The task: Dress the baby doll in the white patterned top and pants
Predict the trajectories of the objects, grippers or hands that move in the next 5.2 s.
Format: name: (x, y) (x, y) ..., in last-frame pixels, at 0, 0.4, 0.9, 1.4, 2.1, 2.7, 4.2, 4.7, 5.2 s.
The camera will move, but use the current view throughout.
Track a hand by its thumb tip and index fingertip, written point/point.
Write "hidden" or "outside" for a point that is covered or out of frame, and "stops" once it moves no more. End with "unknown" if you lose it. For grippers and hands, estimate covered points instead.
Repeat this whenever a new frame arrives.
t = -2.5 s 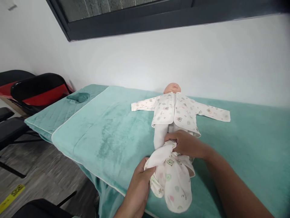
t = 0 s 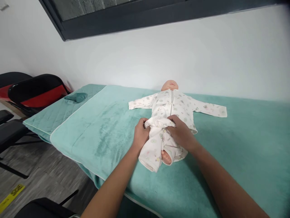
white patterned baby pants: (159, 142) (157, 148) (161, 143) (160, 140) (159, 141) (161, 137) (161, 137) (161, 138) (159, 136)
white patterned baby top: (173, 105) (173, 105) (173, 105) (173, 105) (173, 105) (174, 104) (189, 109) (184, 101) (184, 101)
left hand: (150, 127)/(151, 123) (151, 129)/(152, 127) (152, 129)/(155, 123) (147, 121)/(151, 119) (148, 136)/(146, 145) (141, 122)/(142, 122) (142, 113)/(141, 111) (152, 126)/(151, 125) (150, 117)/(147, 118)
right hand: (168, 127)/(166, 124) (160, 142)/(157, 130) (162, 131)/(161, 125) (163, 129)/(160, 123) (163, 128)/(161, 125) (182, 115)/(182, 115) (232, 113)/(235, 119) (181, 138)/(179, 138) (177, 139)/(178, 135)

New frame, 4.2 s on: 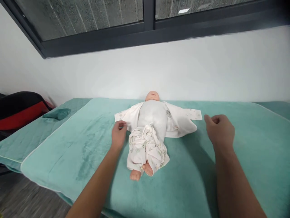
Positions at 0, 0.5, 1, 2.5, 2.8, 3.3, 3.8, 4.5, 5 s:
white patterned baby pants: (147, 148) (146, 150) (145, 147) (148, 141) (153, 144) (153, 146) (152, 143) (153, 142) (151, 140)
white patterned baby top: (168, 118) (157, 114) stops
left hand: (127, 126)/(126, 124) (135, 139)/(135, 138) (134, 130)/(132, 131) (135, 118)/(134, 120) (140, 118)/(139, 120) (141, 124)/(141, 123) (140, 119)/(137, 118) (139, 114)/(139, 111) (138, 109)/(138, 110)
right hand: (203, 118)/(207, 123) (162, 148)/(162, 148) (159, 149)/(161, 144) (165, 121)/(163, 119) (164, 117)/(167, 119) (165, 123)/(167, 124) unknown

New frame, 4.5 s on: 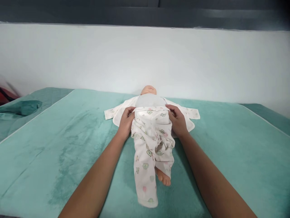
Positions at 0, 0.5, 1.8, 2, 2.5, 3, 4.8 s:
white patterned baby pants: (152, 145) (148, 142) (148, 140) (148, 141) (151, 142) stops
left hand: (137, 113)/(137, 110) (134, 106)/(134, 108) (138, 101)/(137, 104) (136, 108)/(137, 108) (141, 117)/(141, 114) (143, 115)/(142, 112) (146, 117)/(147, 117)
right hand: (168, 112)/(166, 108) (163, 103)/(163, 107) (158, 101)/(159, 101) (162, 105)/(160, 102) (163, 113)/(163, 113) (163, 112)/(163, 111) (163, 112)/(163, 113)

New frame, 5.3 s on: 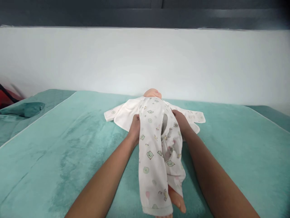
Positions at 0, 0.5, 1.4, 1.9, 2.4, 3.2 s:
white patterned baby pants: (160, 150) (160, 150) (162, 153) (170, 154) (163, 153) (169, 153)
left hand: (150, 119)/(147, 120) (151, 121)/(153, 120) (151, 118)/(151, 115) (154, 119)/(154, 116) (151, 120)/(152, 117) (152, 125)/(152, 119)
right hand: (169, 118)/(169, 118) (164, 119)/(164, 121) (167, 117)/(166, 118) unknown

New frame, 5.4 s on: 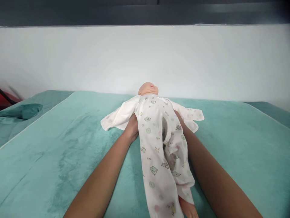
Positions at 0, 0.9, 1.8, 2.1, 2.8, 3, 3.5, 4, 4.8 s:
white patterned baby pants: (163, 150) (163, 150) (161, 150) (159, 150) stops
left hand: (149, 114)/(150, 111) (148, 115)/(148, 114) (148, 114)/(148, 113) (145, 118)/(146, 113) (137, 106)/(139, 107) (137, 107)/(138, 107) (135, 104)/(135, 106) (133, 120)/(136, 113) (172, 217)/(176, 198)

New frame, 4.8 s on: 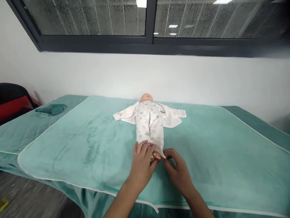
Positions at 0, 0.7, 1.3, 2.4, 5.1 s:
left hand: (156, 159)/(158, 148) (157, 160)/(159, 155) (151, 164)/(158, 160) (140, 162)/(145, 156) (137, 125)/(141, 122)
right hand: (164, 158)/(163, 158) (169, 161)/(168, 162) (171, 167)/(169, 167) (155, 161)/(151, 158) (159, 127)/(157, 126)

